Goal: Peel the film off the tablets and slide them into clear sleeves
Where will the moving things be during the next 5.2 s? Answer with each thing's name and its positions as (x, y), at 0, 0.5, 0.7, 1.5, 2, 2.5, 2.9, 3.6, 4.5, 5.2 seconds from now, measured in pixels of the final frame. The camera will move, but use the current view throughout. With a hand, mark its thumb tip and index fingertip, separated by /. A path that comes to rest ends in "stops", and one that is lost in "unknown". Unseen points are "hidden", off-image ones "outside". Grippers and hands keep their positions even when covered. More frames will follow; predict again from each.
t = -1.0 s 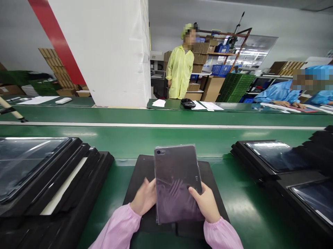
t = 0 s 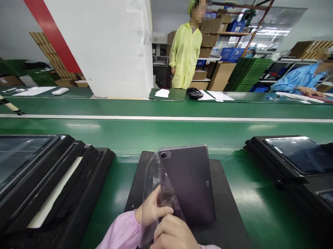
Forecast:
dark grey tablet: (187, 184) (185, 184) (183, 185) (185, 195) (235, 204) (235, 191) (221, 190) (217, 187) stops
dark grey tablet: hidden hidden hidden hidden (164, 188) (153, 179) (155, 180) (162, 189) (164, 186) (162, 185)
clear plastic film: (159, 197) (129, 210) (170, 181) (181, 195) (234, 203) hidden hidden hidden hidden hidden
clear plastic film: hidden hidden hidden hidden (164, 188) (153, 179) (155, 180) (162, 190) hidden hidden
left hand: (175, 210)/(174, 189) (172, 206)/(171, 185) (173, 205)/(170, 186) (170, 199)/(166, 187) (154, 186)/(152, 182) (140, 184)/(139, 184) (140, 185)/(139, 184) (140, 209)/(146, 198) (141, 211)/(145, 203) (141, 208)/(143, 193)
right hand: outside outside (183, 216)/(183, 220) (199, 216)/(201, 203) (266, 230)/(266, 221) (236, 227)/(235, 220) (200, 218)/(199, 202) (185, 182)/(185, 182) unknown

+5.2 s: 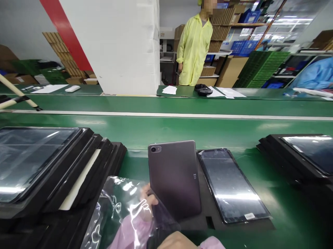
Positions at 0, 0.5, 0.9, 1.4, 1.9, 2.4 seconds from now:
dark grey tablet: (174, 180) (171, 177) (169, 176) (172, 181) (173, 180) (182, 183)
clear plastic film: hidden (126, 215) (150, 199) (170, 180) (173, 180) (182, 183)
left hand: (155, 201)/(156, 187) (158, 193)/(153, 187) (156, 193)/(155, 191) (155, 192)/(159, 183) (155, 196)/(161, 186) (160, 195)/(164, 178)

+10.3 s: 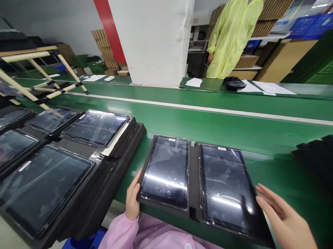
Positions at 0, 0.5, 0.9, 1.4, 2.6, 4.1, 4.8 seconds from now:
black foam tray: (194, 181) (195, 183) (196, 178) (192, 172) (187, 173) (193, 178) (193, 182)
black-screen tablet with label: (229, 187) (222, 187) (218, 177) (206, 171) (206, 177) (220, 187) (219, 189)
clear screen film with label: (167, 170) (169, 172) (169, 171) (173, 167) (185, 168) (169, 161) (155, 162)
clear screen film with label: (229, 187) (222, 187) (218, 177) (206, 171) (206, 177) (220, 187) (219, 189)
left hand: (138, 182)/(141, 170) (148, 195)/(145, 170) (149, 197)/(145, 172) (149, 195)/(145, 169) (149, 195)/(146, 169) (143, 184)/(142, 174) (142, 184)/(139, 175)
right hand: (258, 197)/(254, 185) (184, 142)/(185, 139) (184, 140)/(182, 142) (186, 141)/(191, 144) (187, 138)/(196, 141) (178, 136)/(174, 130) (179, 135)/(177, 130)

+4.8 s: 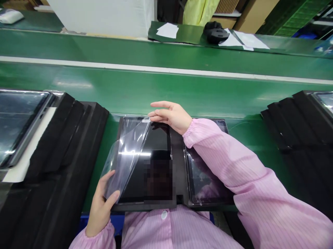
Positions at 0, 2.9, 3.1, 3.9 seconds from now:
black foam tray: (178, 163) (179, 139) (176, 137) (179, 166)
black-screen tablet with label: (146, 160) (152, 147) (148, 148) (144, 162)
black-screen tablet with label: (207, 169) (202, 125) (201, 122) (219, 166)
clear screen film with label: (127, 156) hidden (139, 150) (144, 162)
clear screen film with label: (207, 169) (202, 125) (201, 122) (219, 166)
left hand: (118, 184)/(113, 172) (113, 165)/(122, 155) (119, 178)/(119, 154) (167, 193)/(175, 189)

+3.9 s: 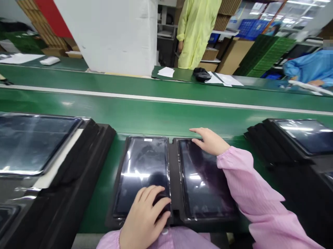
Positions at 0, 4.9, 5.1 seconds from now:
black-screen tablet with label: (207, 178) (205, 170) (204, 171)
clear screen film with label: (207, 178) (214, 172) (217, 174)
left hand: (163, 205)/(171, 201) (176, 192)/(185, 195) (166, 181)/(174, 173)
right hand: (193, 139)/(188, 131) (218, 153)/(220, 156) (217, 152)/(221, 156)

